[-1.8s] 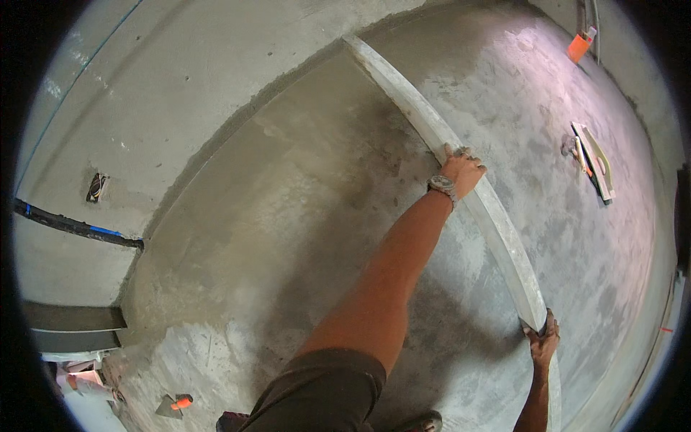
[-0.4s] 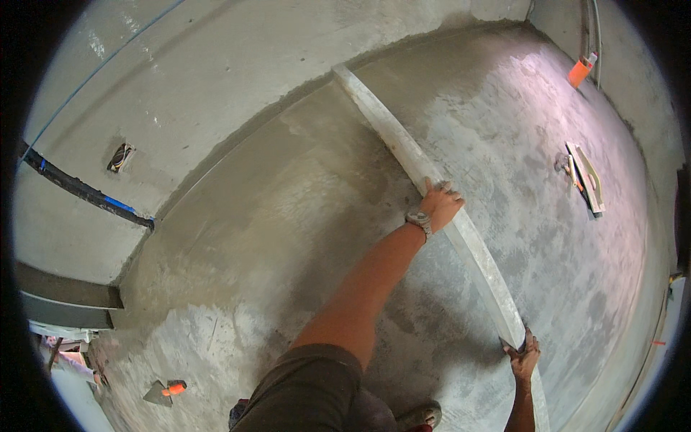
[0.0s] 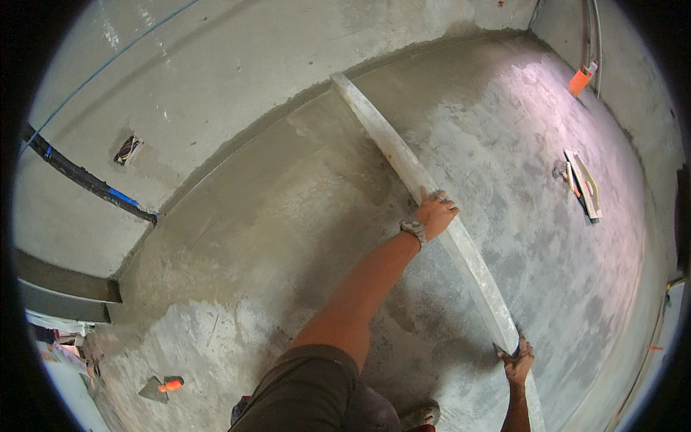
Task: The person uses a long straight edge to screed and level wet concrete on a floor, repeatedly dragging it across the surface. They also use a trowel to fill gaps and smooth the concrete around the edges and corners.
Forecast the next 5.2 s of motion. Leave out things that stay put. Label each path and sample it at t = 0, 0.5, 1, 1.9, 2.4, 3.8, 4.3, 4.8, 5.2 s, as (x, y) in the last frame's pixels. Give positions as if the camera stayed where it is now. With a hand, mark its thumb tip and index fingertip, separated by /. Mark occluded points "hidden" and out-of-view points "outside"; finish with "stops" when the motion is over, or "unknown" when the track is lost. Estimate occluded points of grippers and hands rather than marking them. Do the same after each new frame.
long aluminum straight edge: (453, 238) (448, 243) (437, 249) (467, 241) (446, 244) (419, 266) (404, 280) (442, 259) (447, 245)
left hand: (444, 219)/(454, 211) (439, 225)/(448, 218) (431, 234)/(438, 226) (456, 225)/(464, 220) (436, 230)/(446, 222) (411, 253)/(419, 243) (392, 269)/(403, 256) (430, 246)/(439, 236) (439, 231)/(447, 224)
right hand: (496, 355)/(522, 334) (490, 362)/(515, 341) (487, 368)/(510, 348) (505, 357)/(527, 342) (495, 360)/(518, 343) (484, 378)/(502, 358) (476, 388)/(494, 369) (495, 369)/(517, 352) (499, 358)/(521, 341)

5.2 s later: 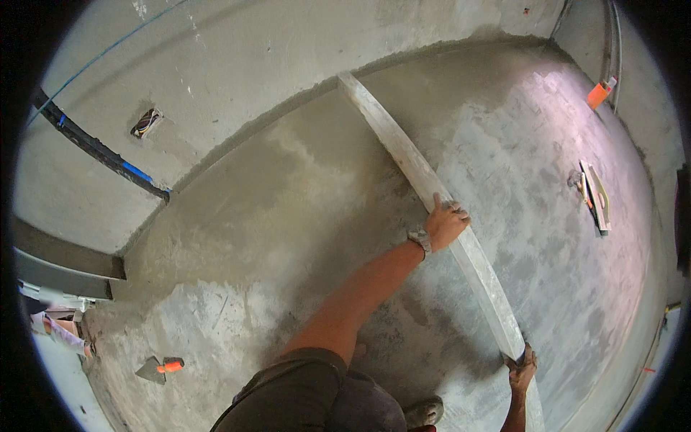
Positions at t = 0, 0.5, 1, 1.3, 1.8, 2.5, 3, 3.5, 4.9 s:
long aluminum straight edge: (463, 242) (452, 251) (440, 259) (428, 265) (407, 286) (469, 262) (456, 249) (453, 241) (388, 234)
pointed trowel with orange handle: (159, 368) (159, 368) (159, 368) (159, 368) (159, 368) (159, 368) (159, 368) (159, 368) (220, 260)
left hand: (458, 227)/(465, 221) (444, 236)/(454, 226) (435, 243)/(443, 235) (424, 251)/(433, 241) (400, 275)/(413, 261) (463, 240)/(472, 232) (447, 234)/(457, 224) (314, 301)/(313, 280) (232, 287)/(235, 276)
right hand: (505, 359)/(526, 344) (499, 364)/(521, 349) (492, 372)/(514, 354) (487, 378)/(509, 359) (479, 392)/(499, 374) (510, 367)/(529, 354) (502, 360)/(523, 344) (478, 299)/(498, 270) (426, 398)/(440, 368)

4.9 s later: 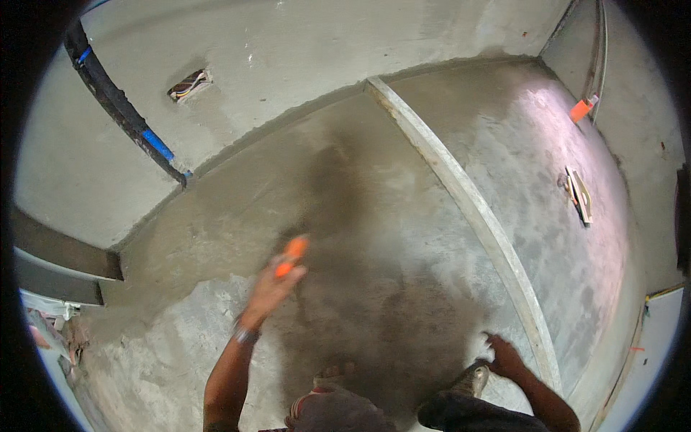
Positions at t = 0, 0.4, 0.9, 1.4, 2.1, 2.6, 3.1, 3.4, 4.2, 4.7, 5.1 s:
long aluminum straight edge: (483, 218) (483, 218) (483, 218) (483, 218) (483, 218) (483, 218) (483, 218) (483, 218) (483, 218) (511, 241) (506, 241)
pointed trowel with orange handle: (300, 242) (409, 194) (301, 165) (320, 204) (340, 187) (328, 226) (202, 222) (181, 345) (222, 421) stops
left hand: (298, 275)/(291, 265) (396, 204)/(386, 216) (292, 186)/(295, 197) (305, 220)/(307, 222) (328, 211)/(325, 212) (310, 240)/(311, 250) (205, 251)/(206, 259) (204, 373)/(200, 376) (275, 377)/(280, 366) (472, 244)/(477, 224) (479, 242)/(488, 213)
right hand: (477, 364)/(484, 335) (463, 399)/(470, 373) (467, 392)/(472, 363) (463, 386)/(466, 357) (461, 387)/(466, 356) (462, 382)/(464, 353) (459, 378)/(457, 347) (446, 371)/(445, 340) (450, 406)/(463, 381) (536, 345)/(557, 334) (522, 338)/(542, 328)

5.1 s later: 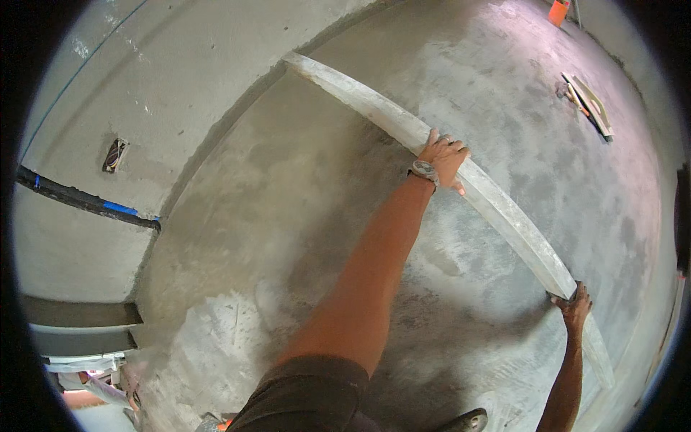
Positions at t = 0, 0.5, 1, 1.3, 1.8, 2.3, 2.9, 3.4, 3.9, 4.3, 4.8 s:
long aluminum straight edge: (478, 189) (465, 195) (452, 211) (443, 219) (425, 244) (410, 262) (390, 285) (366, 308) (343, 339) (396, 279) (404, 264)
left hand: (462, 193)/(466, 153) (456, 200)/(460, 160) (450, 210)/(453, 170) (443, 217)/(447, 177) (432, 234)/(435, 192) (423, 246)/(426, 203) (413, 260)/(416, 218) (398, 276)/(399, 237) (383, 297)/(384, 258) (422, 252)/(428, 210) (426, 239)/(433, 199)
right hand: (552, 302)/(577, 285) (548, 307)/(571, 290) (544, 314)/(567, 297) (541, 318)/(562, 301) (534, 326)/(560, 307) (530, 334)/(556, 313) (522, 343)/(551, 322) (514, 355)/(544, 333) (506, 366)/(535, 346) (530, 343)/(555, 327) (530, 336)/(551, 318)

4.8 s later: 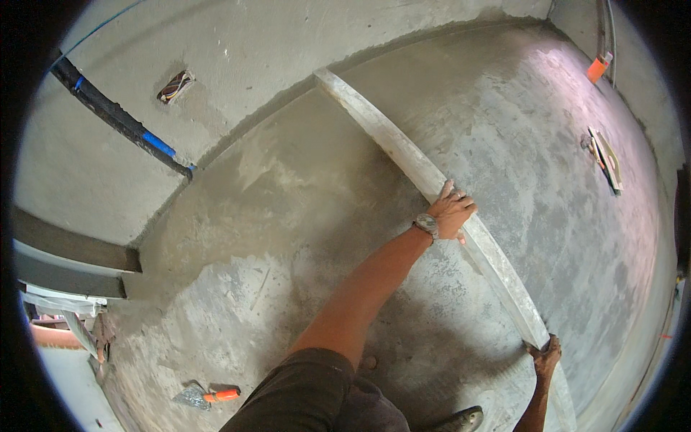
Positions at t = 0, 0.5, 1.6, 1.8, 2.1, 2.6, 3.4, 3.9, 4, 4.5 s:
long aluminum straight edge: (477, 238) (467, 219) (483, 211) (486, 202) (484, 199) (476, 208) (456, 223) (440, 234) (435, 235) (418, 247)
left hand: (460, 242)/(472, 209) (451, 227)/(459, 189) (469, 218)/(478, 182) (474, 206)/(483, 171) (472, 207)/(480, 169) (465, 214)/(471, 178) (444, 232)/(452, 194) (428, 247)/(434, 208) (425, 250)/(431, 212) (409, 264)/(414, 226)
right hand: (528, 350)/(547, 337) (513, 327)/(539, 315) (531, 320)/(550, 317) (534, 306)/(551, 300) (534, 306)/(550, 299) (528, 316)/(546, 309) (515, 331)/(534, 324) (506, 341)/(524, 335) (504, 344)/(522, 338) (495, 355)/(512, 348)

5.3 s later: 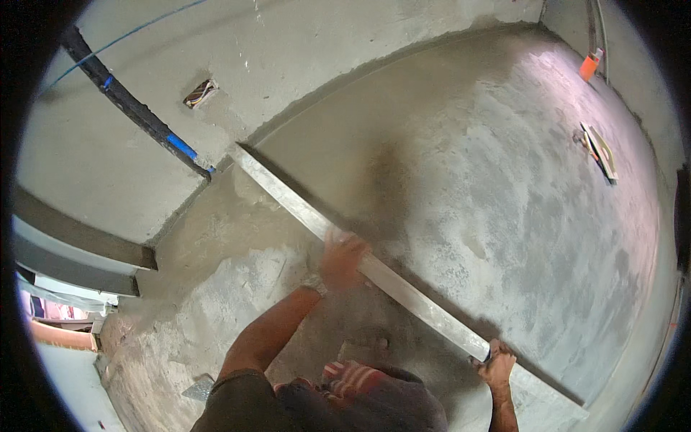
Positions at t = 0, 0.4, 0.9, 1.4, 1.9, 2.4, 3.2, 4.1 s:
long aluminum straight edge: (375, 271) (415, 271) (431, 259) (434, 249) (431, 239) (426, 241) (401, 256) (377, 272)
left hand: (369, 285)/(370, 252) (393, 268)/(399, 232) (408, 246)/(422, 216) (414, 241)/(426, 212) (413, 239)/(423, 203) (410, 247)/(417, 208) (388, 266)/(393, 227) (363, 284)/(366, 247)
right hand: (475, 363)/(490, 349) (493, 359)/(512, 346) (484, 358)/(506, 345) (486, 348)/(510, 333) (481, 339)/(503, 328) (477, 338)/(500, 332) (461, 351)/(484, 344) (444, 366)/(467, 360)

